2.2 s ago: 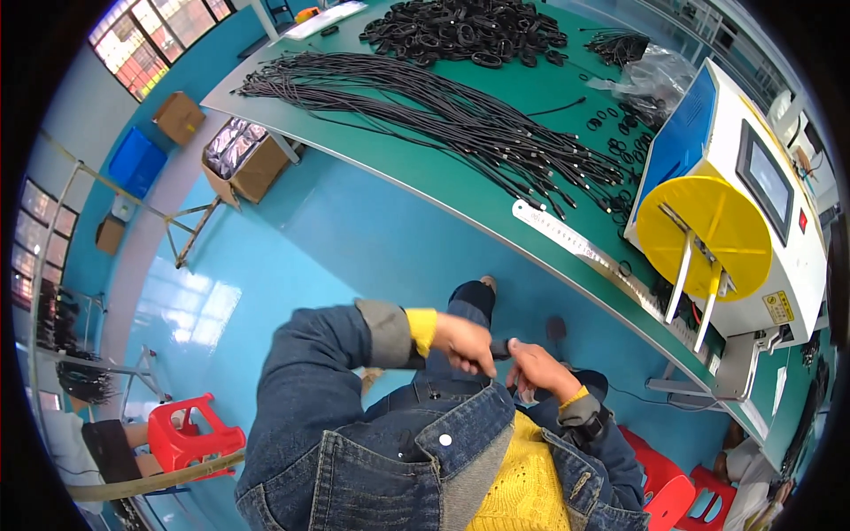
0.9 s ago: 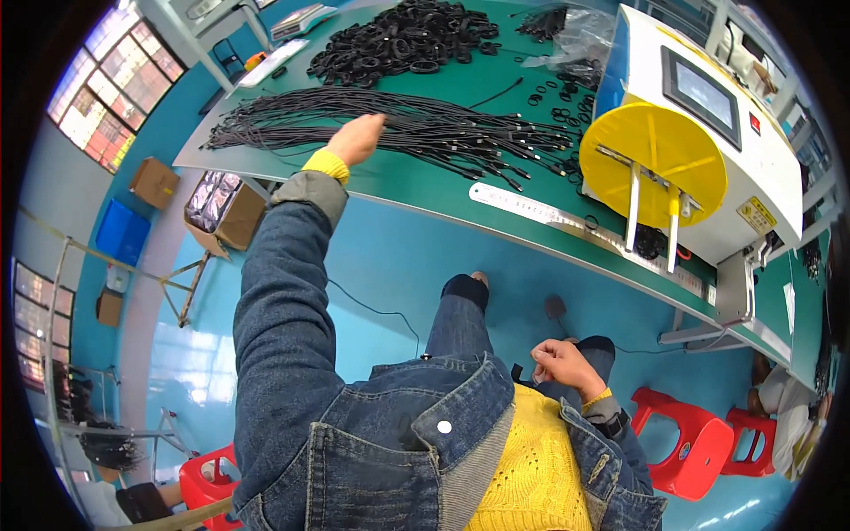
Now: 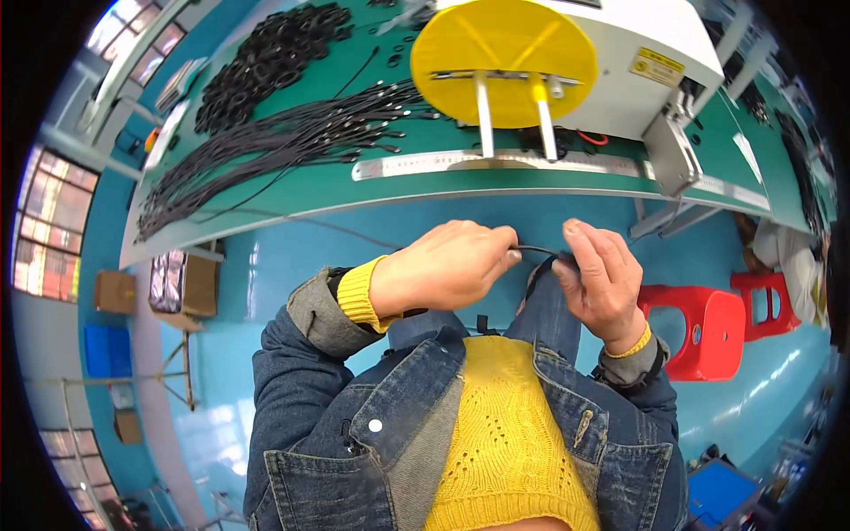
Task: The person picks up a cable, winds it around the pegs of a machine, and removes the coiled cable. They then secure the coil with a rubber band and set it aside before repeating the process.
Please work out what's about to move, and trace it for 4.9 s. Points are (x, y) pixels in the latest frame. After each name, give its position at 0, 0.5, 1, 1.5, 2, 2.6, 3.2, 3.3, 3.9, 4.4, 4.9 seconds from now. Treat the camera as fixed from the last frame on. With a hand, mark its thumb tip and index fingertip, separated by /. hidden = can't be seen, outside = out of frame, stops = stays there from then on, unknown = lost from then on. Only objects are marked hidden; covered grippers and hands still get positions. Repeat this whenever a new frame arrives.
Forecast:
black cable: (398, 247) (476, 112) (490, 83) (466, 89) (502, 104) (540, 122) (520, 119) (522, 120) (529, 135) (529, 203) (502, 268)
left hand: (507, 271)/(505, 258) (507, 118)/(503, 111) (487, 90)/(486, 86) (461, 103)/(461, 90) (466, 128)/(470, 107) (521, 138)/(533, 107) (511, 144)/(492, 96) (513, 144)/(496, 95) (523, 145)/(513, 114) (528, 217)/(514, 202) (529, 248)/(530, 267)
right hand: (565, 260)/(565, 233) (565, 144)/(574, 142) (557, 127)/(566, 138) (553, 265)/(556, 265) (546, 271)/(547, 271) (539, 174)/(552, 166) (514, 157)/(563, 94) (511, 159)/(560, 89) (516, 146)/(541, 121) (525, 200)/(541, 190) (508, 249)/(515, 244)

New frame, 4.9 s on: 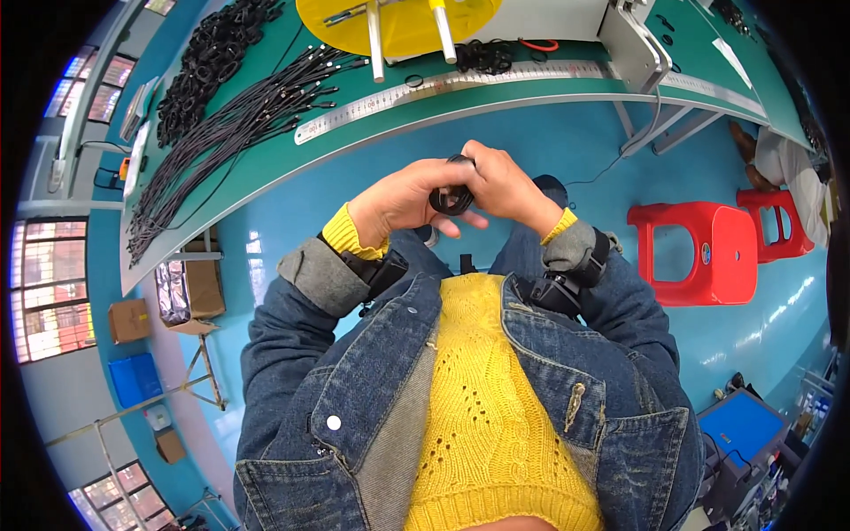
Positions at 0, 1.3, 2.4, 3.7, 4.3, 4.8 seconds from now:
black cable: (452, 192) (413, 184) (434, 197) (410, 201) hidden hidden
black rubber band: (414, 81) hidden (464, 171) hidden hidden hidden
left hand: (470, 164)/(480, 185) (433, 186)/(435, 185) (457, 210)/(452, 210) (426, 195)/(435, 211) (199, 127)/(208, 133) (278, 125)/(277, 122)
right hand: (459, 172)/(466, 166) (417, 90)/(421, 81) (463, 196)/(457, 184) (447, 169)/(456, 191) (499, 223)/(507, 233) (496, 198)/(500, 199)

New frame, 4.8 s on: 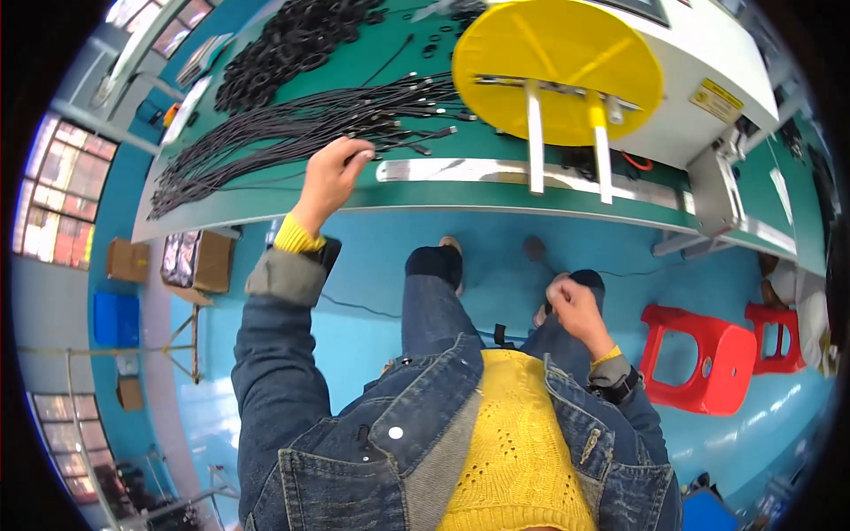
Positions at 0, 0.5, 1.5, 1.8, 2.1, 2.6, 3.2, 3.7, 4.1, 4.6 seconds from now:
black cable: (319, 166) (455, 207) (499, 100) (497, 101) (525, 105) (556, 129) (566, 132) (567, 138) (577, 157) (539, 273)
left hand: (367, 156)/(367, 152) (495, 212)/(498, 207) (522, 101)/(518, 99) (512, 107)/(508, 100) (509, 122)/(507, 104) (510, 163)/(511, 138) (551, 163)/(542, 116) (554, 153)/(542, 93) (562, 170)/(557, 147) (535, 274)/(520, 265)
right hand: (550, 295)/(552, 296) (594, 255)/(607, 231) (593, 174)/(596, 176) (586, 270)/(586, 271) (579, 280)/(579, 281) (572, 280)/(572, 281) (565, 187)/(585, 171) (557, 171)/(600, 112) (564, 165)/(598, 139) (546, 262)/(555, 248)

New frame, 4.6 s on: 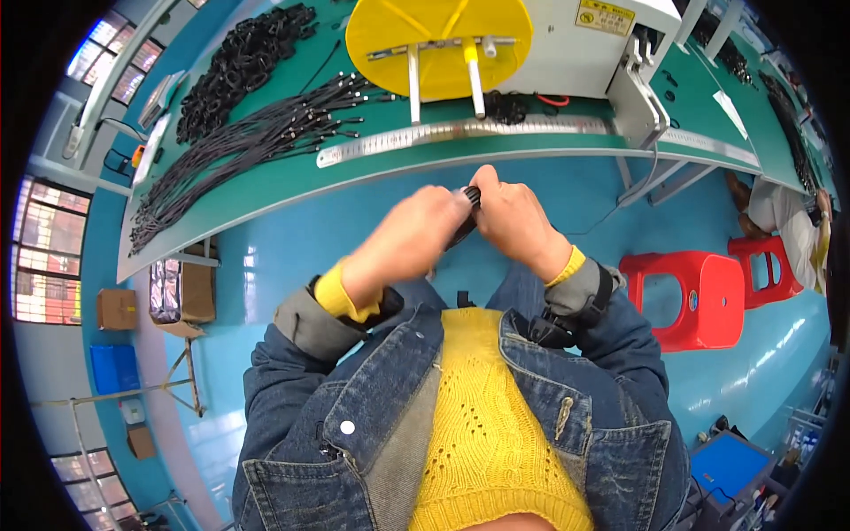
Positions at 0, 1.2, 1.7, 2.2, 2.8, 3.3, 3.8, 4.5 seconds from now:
black cable: (466, 210) (457, 250) (450, 249) (447, 241) (442, 202) (421, 207) (457, 238) hidden
black rubber band: hidden hidden hidden hidden (492, 175) (444, 233) (449, 237) hidden
left hand: (456, 206)/(444, 203) (480, 247)/(471, 269) (464, 261)/(459, 273) (456, 267)/(459, 265) (468, 225)/(466, 216) (444, 215)/(442, 216) (464, 252)/(459, 228) (463, 281)/(451, 277)
right hand: (476, 202)/(480, 186) (457, 246)/(462, 239) (453, 249)/(451, 244) (460, 238)/(457, 222) (496, 170)/(494, 179) (461, 253)/(449, 258) (455, 248)/(443, 210) (429, 255)/(444, 244)

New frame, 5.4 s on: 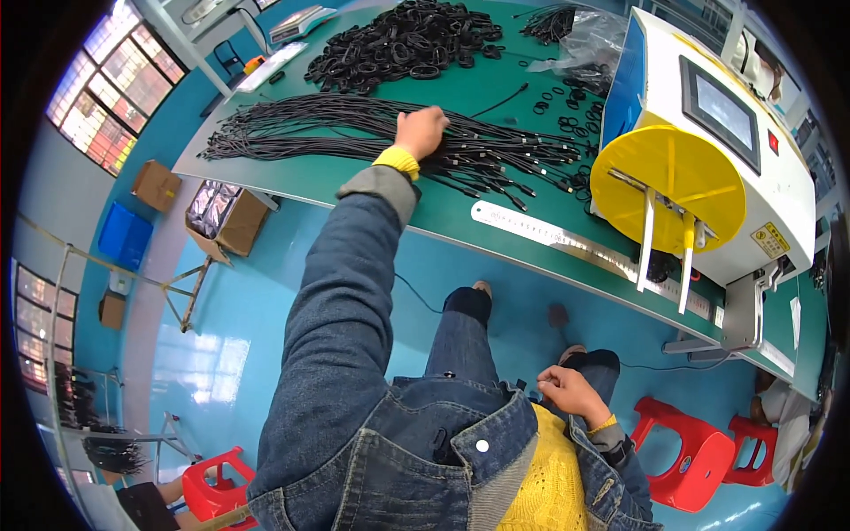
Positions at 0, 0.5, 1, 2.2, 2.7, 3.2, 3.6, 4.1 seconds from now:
black cable: (438, 123) (462, 261) (625, 240) (628, 193) (666, 230) (680, 246) (669, 237) (664, 239)
left hand: (444, 121)/(440, 117) (496, 279)/(508, 276) (638, 253)/(641, 243) (619, 199)/(620, 189) (622, 235)/(624, 216) (656, 261)/(674, 240) (655, 273)/(681, 241) (653, 258)/(665, 206)
right hand: (539, 387)/(540, 383) (628, 348)/(655, 333) (682, 302)/(698, 289) (603, 358)/(604, 362) (599, 361)/(600, 364) (643, 316)/(646, 317) (653, 271)/(663, 263) (650, 269)/(694, 227)

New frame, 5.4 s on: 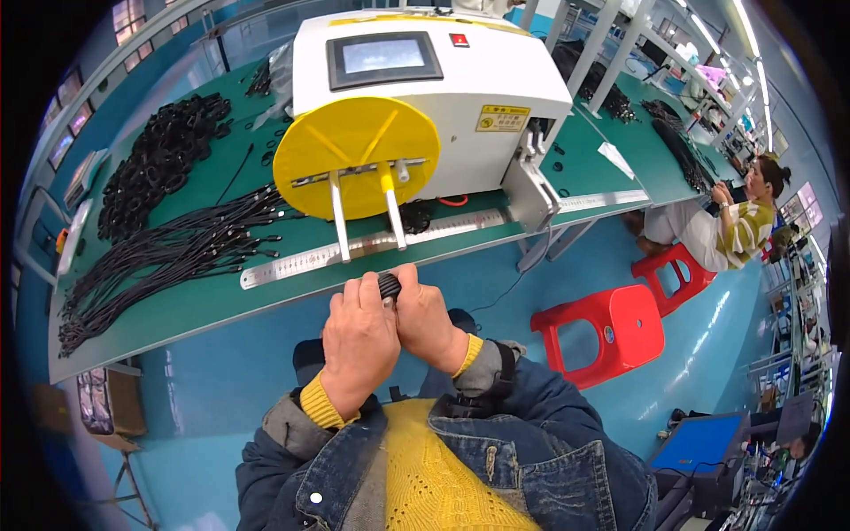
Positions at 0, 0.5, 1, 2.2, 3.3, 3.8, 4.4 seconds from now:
black cable: (388, 285) (372, 325) (372, 349) (381, 337) (352, 232) (342, 233) (343, 295)
black rubber band: hidden hidden hidden hidden hidden (409, 235) (382, 299)
left hand: (389, 306)/(379, 279) (359, 292)/(389, 309) (393, 354)/(389, 368) (401, 344)/(396, 348) (373, 236)/(366, 235) (362, 237)/(353, 232) (372, 302)/(367, 296)
right hand: (380, 298)/(393, 276) (377, 310)/(382, 300) (384, 344)/(377, 330) (419, 224)/(427, 220) (402, 228)/(402, 229) (415, 229)/(410, 232) (394, 301)/(388, 308)

